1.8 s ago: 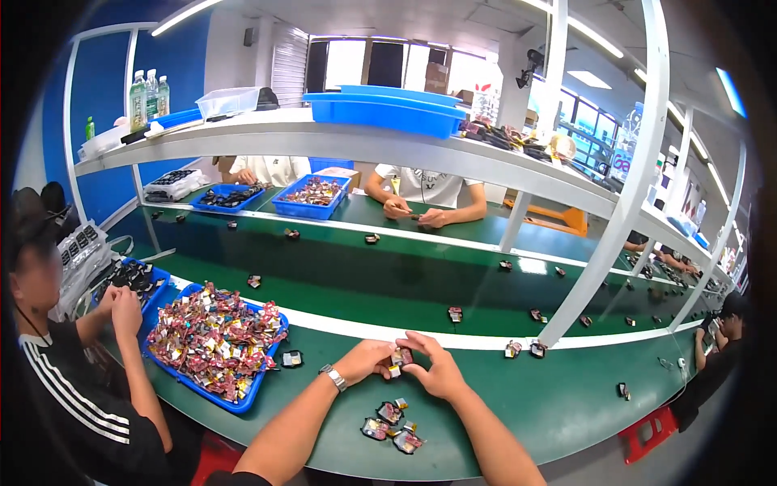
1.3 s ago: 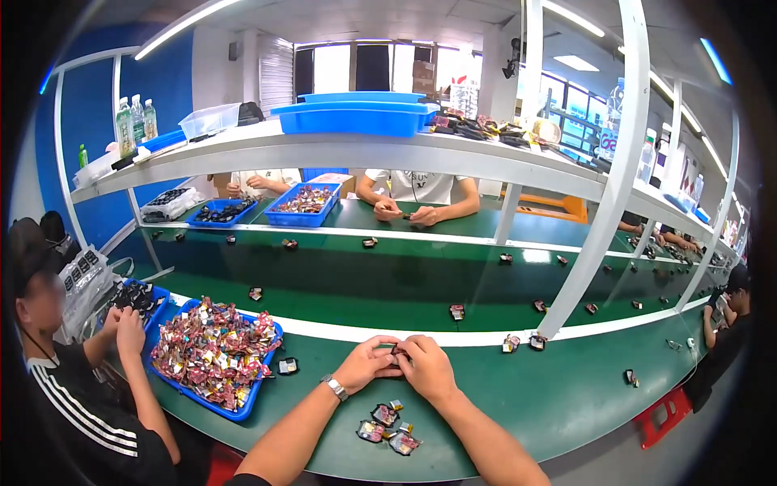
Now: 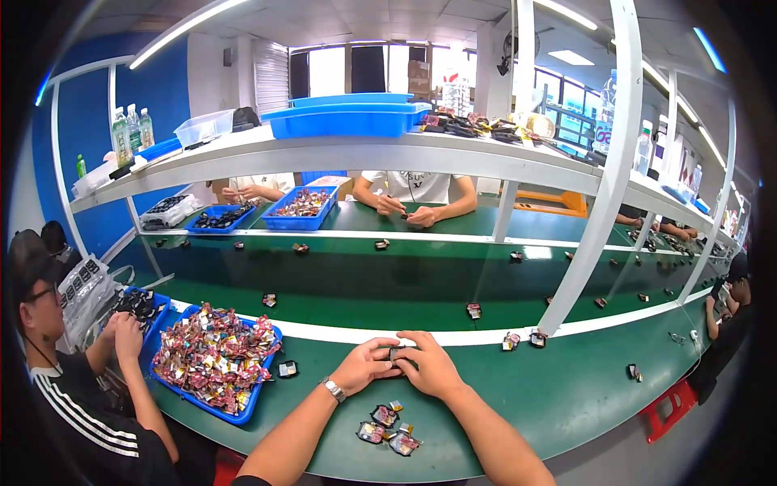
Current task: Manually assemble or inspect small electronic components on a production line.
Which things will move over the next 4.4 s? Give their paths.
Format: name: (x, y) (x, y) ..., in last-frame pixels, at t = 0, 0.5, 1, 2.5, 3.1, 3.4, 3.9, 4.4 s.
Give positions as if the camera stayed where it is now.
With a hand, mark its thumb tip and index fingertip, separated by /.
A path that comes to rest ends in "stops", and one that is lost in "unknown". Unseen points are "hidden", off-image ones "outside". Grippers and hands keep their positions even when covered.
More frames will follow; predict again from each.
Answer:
left hand: (389, 361)/(398, 344) (390, 359)/(396, 347) (386, 356)/(394, 346) (386, 352)/(392, 343) (387, 353)/(393, 342) (387, 353)/(392, 344) (385, 350)/(388, 345) (384, 346)/(387, 339)
right hand: (401, 363)/(400, 358) (398, 368)/(397, 363) (396, 363)/(394, 358) (398, 357)/(398, 352) (397, 359)/(397, 352) (396, 357)/(397, 352) (395, 356)/(397, 346) (412, 345)/(413, 336)

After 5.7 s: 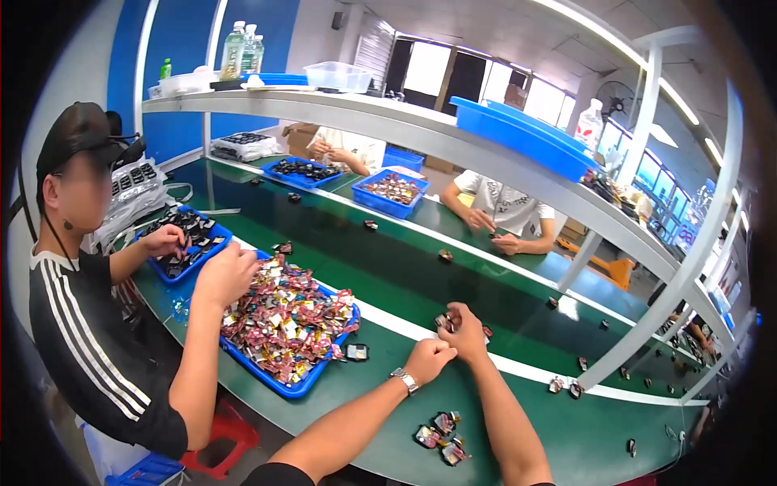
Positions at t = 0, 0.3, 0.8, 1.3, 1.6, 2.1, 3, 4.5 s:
black casing with red circuit board and battery: (447, 322) (513, 376) (533, 372) (537, 376) (537, 374) (538, 371) (537, 376) (535, 376)
left hand: (455, 350)/(437, 363) (458, 356)/(456, 367) (455, 367)/(463, 353) (458, 369)/(465, 358) (459, 376)/(468, 361) (458, 372)/(465, 356) (459, 376)/(466, 364) (456, 364)/(462, 360)
right hand: (441, 333)/(451, 312) (470, 385)/(479, 359) (472, 380)/(475, 368) (467, 380)/(473, 373) (469, 374)/(474, 369) (470, 376)/(473, 372) (467, 380)/(467, 375) (464, 377)/(466, 371)

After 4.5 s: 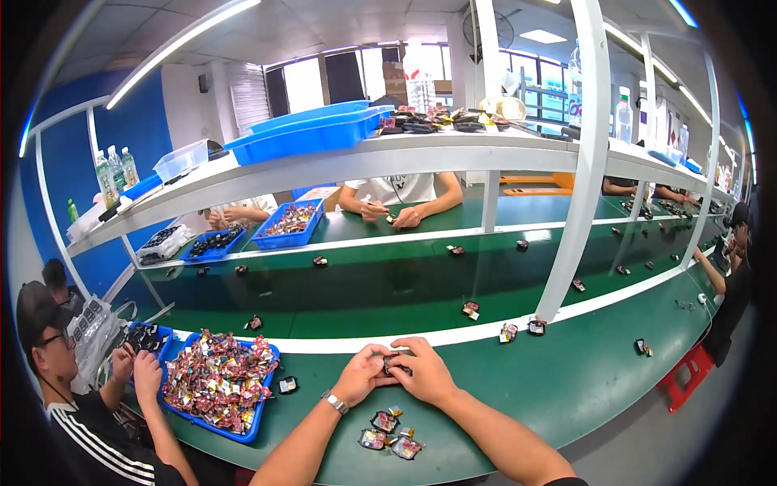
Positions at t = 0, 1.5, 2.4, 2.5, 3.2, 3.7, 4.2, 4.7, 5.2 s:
left hand: (382, 360)/(388, 354) (374, 360)/(377, 356) (374, 362)/(375, 356) (373, 362)/(374, 356) (376, 363)/(378, 358) (370, 364)/(372, 359) (372, 360)/(375, 353) (378, 359)/(382, 350) (384, 360)/(386, 350)

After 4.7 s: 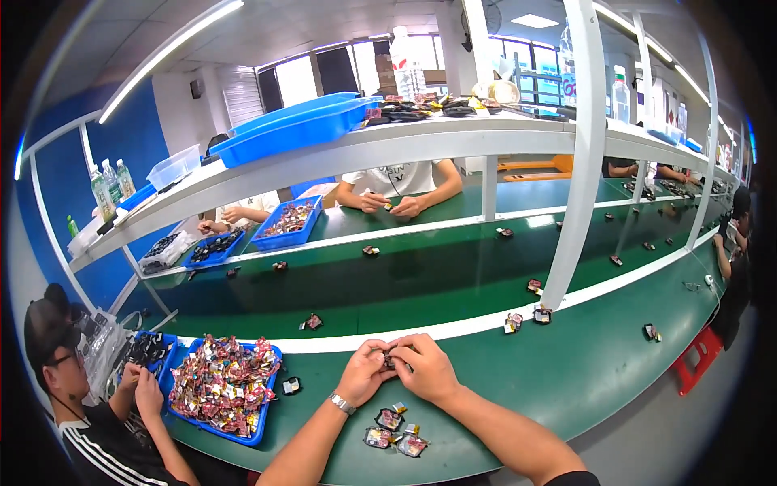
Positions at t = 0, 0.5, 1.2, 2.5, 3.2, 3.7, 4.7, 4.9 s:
black casing with red circuit board and battery: (390, 358) (393, 357) (395, 360) (429, 312) (453, 297) stops
black casing with red circuit board and battery: (313, 322) (313, 322) (313, 322) (313, 322) (325, 333) (365, 382) (389, 365) (390, 367)
left hand: (382, 355)/(384, 346) (387, 356)/(389, 346) (388, 358)/(390, 350) (384, 354)/(384, 351) (363, 340)/(360, 341) (393, 352)/(410, 351) (394, 368)/(402, 349) (393, 367)/(402, 352)
right hand: (397, 361)/(395, 354) (394, 361)/(395, 352) (398, 356)/(399, 350) (428, 308)/(430, 305) (371, 333)/(379, 307) (406, 381)/(393, 350) (403, 369)/(403, 363) (403, 373)/(403, 367)

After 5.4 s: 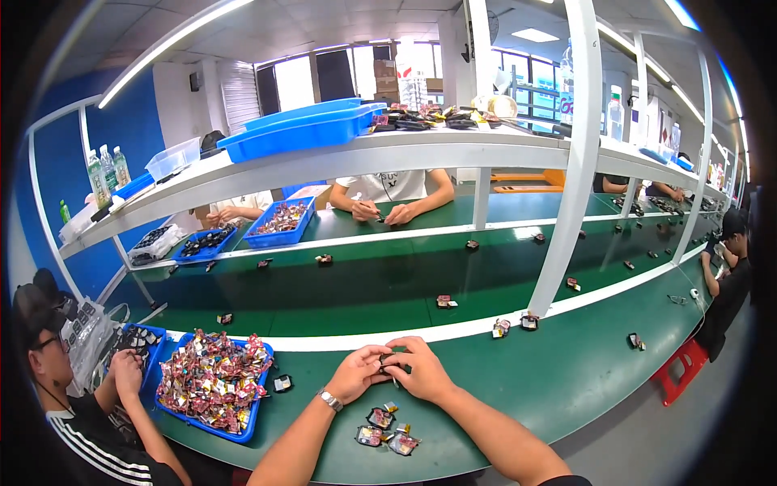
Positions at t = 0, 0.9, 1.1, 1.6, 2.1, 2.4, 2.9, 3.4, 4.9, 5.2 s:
black casing with red circuit board and battery: (387, 363) (389, 357) (389, 357) (385, 356) (375, 359) (378, 358) (377, 356) (405, 324) stops
black casing with red circuit board and battery: (225, 318) (225, 318) (225, 318) (225, 318) (225, 318) (225, 318) (225, 318) (225, 318) (393, 351) (393, 363)
left hand: (379, 363)/(388, 351) (376, 360)/(382, 349) (377, 360)/(382, 349) (378, 357)/(384, 345) (381, 357)/(387, 346) (382, 357)/(387, 348) (370, 351)/(373, 347) (353, 339)/(349, 348) (380, 352)/(382, 343) (383, 362)/(387, 354)
right hand: (390, 370)/(388, 363) (389, 367)/(386, 360) (387, 367)/(383, 359) (389, 360)/(389, 352) (389, 359)/(388, 353) (390, 360)/(388, 352) (395, 349)/(394, 343) (415, 297)/(417, 292) (402, 351)/(398, 341) (402, 355)/(399, 346)

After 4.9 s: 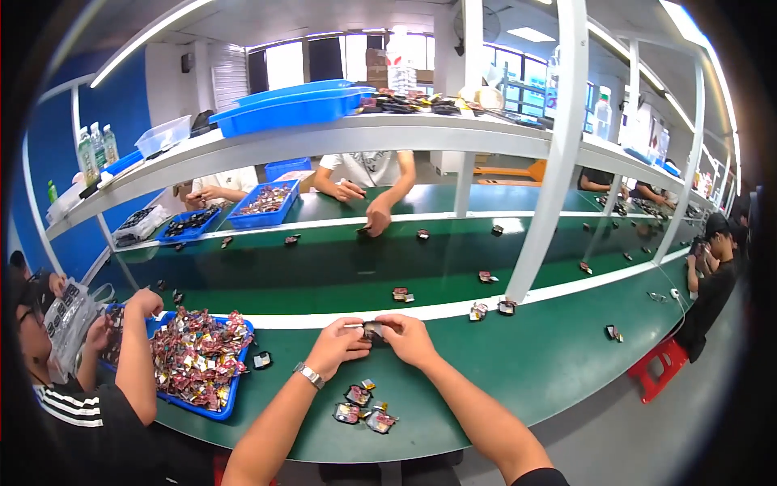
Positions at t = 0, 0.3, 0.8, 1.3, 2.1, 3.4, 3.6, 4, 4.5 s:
black casing with red circuit board and battery: (373, 330) (366, 341) (364, 341) (360, 340) (364, 338) (365, 334) stops
right hand: (381, 331)/(378, 321) (381, 335)/(379, 325) (377, 345)/(371, 340) (371, 349)/(371, 346) (368, 349)/(366, 343) (367, 347)/(362, 339) stops

